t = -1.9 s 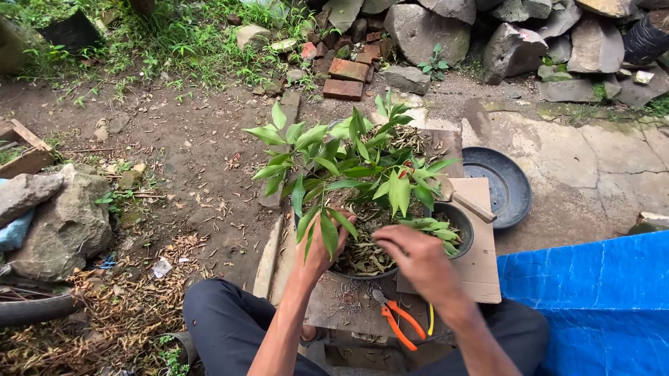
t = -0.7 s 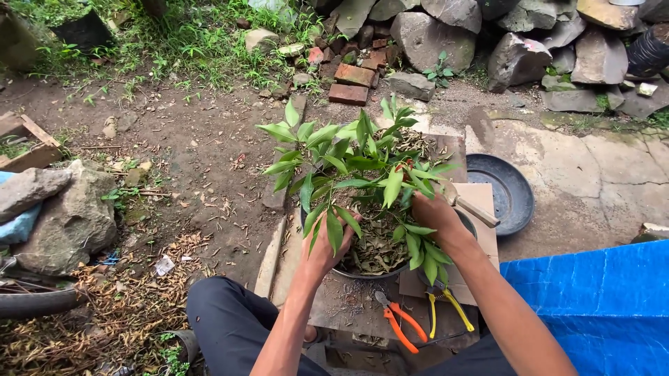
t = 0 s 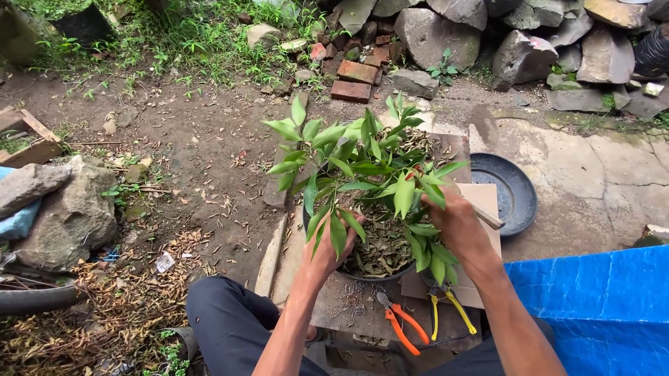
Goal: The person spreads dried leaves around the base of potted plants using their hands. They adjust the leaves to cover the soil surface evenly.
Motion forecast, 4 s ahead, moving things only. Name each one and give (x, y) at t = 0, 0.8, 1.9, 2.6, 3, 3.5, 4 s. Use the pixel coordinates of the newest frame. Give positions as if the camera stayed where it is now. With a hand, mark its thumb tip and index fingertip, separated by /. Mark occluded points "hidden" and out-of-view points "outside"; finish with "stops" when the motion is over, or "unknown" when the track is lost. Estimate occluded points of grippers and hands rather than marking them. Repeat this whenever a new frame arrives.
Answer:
bunch of dried brown leaves: (376, 251) (370, 252) (369, 249) (359, 251) (359, 254) stops
left hand: (362, 220)/(361, 223) (359, 224)/(357, 226) (361, 216)/(364, 213) (346, 213)/(355, 206) (343, 216)/(356, 207) (358, 244)/(349, 223) (351, 230)/(358, 213)
right hand: (446, 214)/(429, 199) (399, 236)/(384, 224) (384, 267)/(387, 231) (351, 249)/(353, 220) (362, 238)/(361, 221) (366, 233)/(364, 224) (369, 235)/(368, 228)

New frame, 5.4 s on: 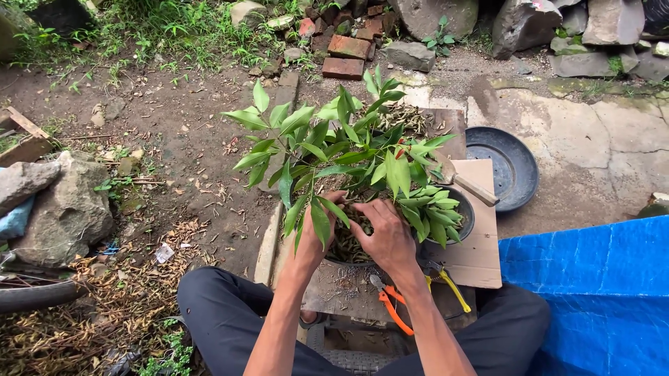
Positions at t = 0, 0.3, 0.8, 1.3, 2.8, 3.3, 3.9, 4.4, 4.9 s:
bunch of dried brown leaves: (346, 240) (344, 239) (348, 240) (352, 238) (353, 241) (359, 240) (366, 235) (352, 240) (348, 239)
left hand: (338, 209)/(345, 195) (349, 199)/(352, 197) (354, 196)/(353, 198) (346, 217)/(339, 209) (348, 220)/(352, 205) (351, 224)/(353, 207) (345, 219)/(351, 206) (338, 214)/(348, 206) (333, 222)/(334, 206)
right hand: (349, 221)/(355, 209) (350, 216)/(357, 210) (359, 209)/(363, 205) (358, 213)/(357, 201) (361, 215)/(358, 198) (372, 218)/(365, 219) (460, 212)/(468, 195) (364, 240)/(356, 230) (352, 219)/(351, 196)

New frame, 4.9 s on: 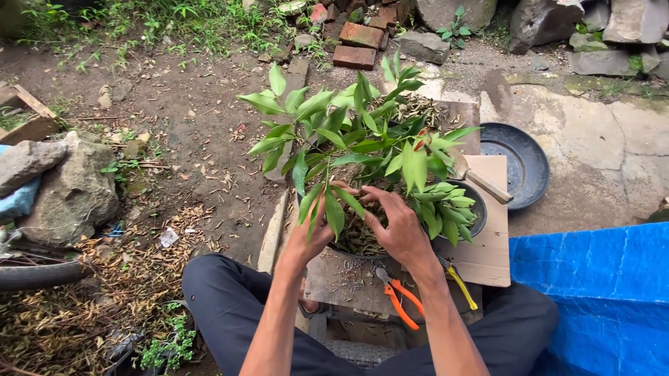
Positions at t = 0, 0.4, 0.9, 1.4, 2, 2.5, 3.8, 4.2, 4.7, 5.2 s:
bunch of dried brown leaves: (358, 233) (370, 227) (370, 226) (362, 227) (356, 232) (360, 231) (357, 232) (358, 229) (363, 231) (355, 233)
left hand: (343, 215)/(344, 199) (367, 235)/(357, 189) (379, 251)/(362, 187) (367, 243)/(341, 202) (351, 227)/(347, 196) (330, 231)/(331, 203) (341, 195)/(357, 186) (342, 208)/(361, 195) (359, 206)/(368, 194) (351, 217)/(357, 198)
right hand: (363, 212)/(363, 189) (379, 196)/(374, 188) (381, 195)/(371, 195) (371, 199)/(368, 191) (361, 221)/(361, 190) (375, 214)/(364, 195) (374, 210)/(366, 195) (382, 207)/(370, 189) (385, 206)/(373, 192) (366, 213)/(361, 199)

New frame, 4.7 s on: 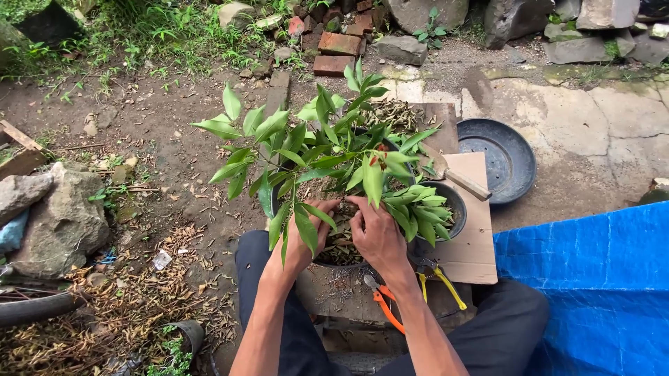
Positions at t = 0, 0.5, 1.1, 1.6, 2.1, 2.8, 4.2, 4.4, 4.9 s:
bunch of dried brown leaves: (338, 240) (330, 242) (343, 237) (342, 241) (343, 242) (356, 235) (333, 244) (333, 243) (334, 237)
left hand: (331, 215)/(339, 202) (326, 226)/(330, 207) (346, 236)/(332, 197) (328, 222)/(333, 208) (331, 223)/(333, 211) (329, 225)/(331, 214) (316, 240)/(316, 213) (325, 233)/(322, 210) (328, 253)/(317, 215)
right hand: (358, 213)/(346, 200) (339, 222)/(334, 208) (352, 208)/(347, 200) (346, 213)/(342, 209) (347, 215)/(342, 211) (449, 207)/(459, 192) (329, 234)/(328, 211) (337, 225)/(334, 210) (338, 218)/(333, 204)

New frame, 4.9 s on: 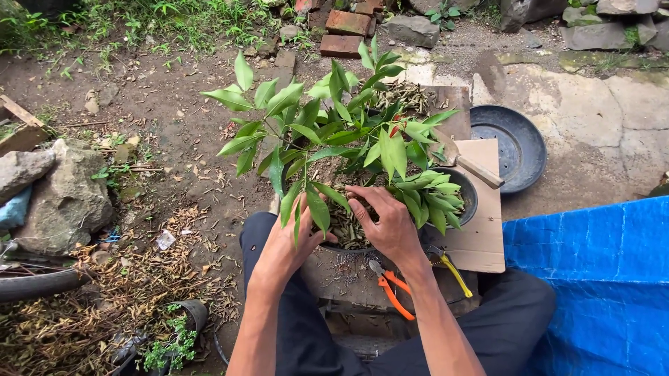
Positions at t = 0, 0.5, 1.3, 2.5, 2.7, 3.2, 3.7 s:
left hand: (337, 239)/(328, 199) (335, 216)/(333, 192) (337, 185)/(339, 179) (340, 195)/(345, 190) (338, 193)/(344, 186) (336, 193)/(341, 177) (329, 195)/(329, 182)

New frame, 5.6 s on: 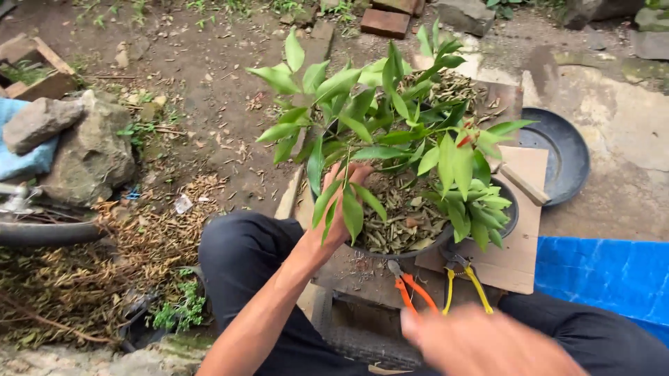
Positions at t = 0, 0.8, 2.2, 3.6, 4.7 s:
bunch of dried brown leaves: (397, 217) (390, 235) (388, 236) (401, 243) (413, 241)
left hand: (359, 186)/(374, 175) (364, 230)/(378, 213) (363, 237)/(370, 221) (399, 256)/(402, 221) (399, 241)/(392, 234)
right hand: (435, 326)/(409, 289) (398, 265)/(401, 221) (399, 258)/(400, 225) (426, 244)/(414, 233) (453, 248)/(457, 231)

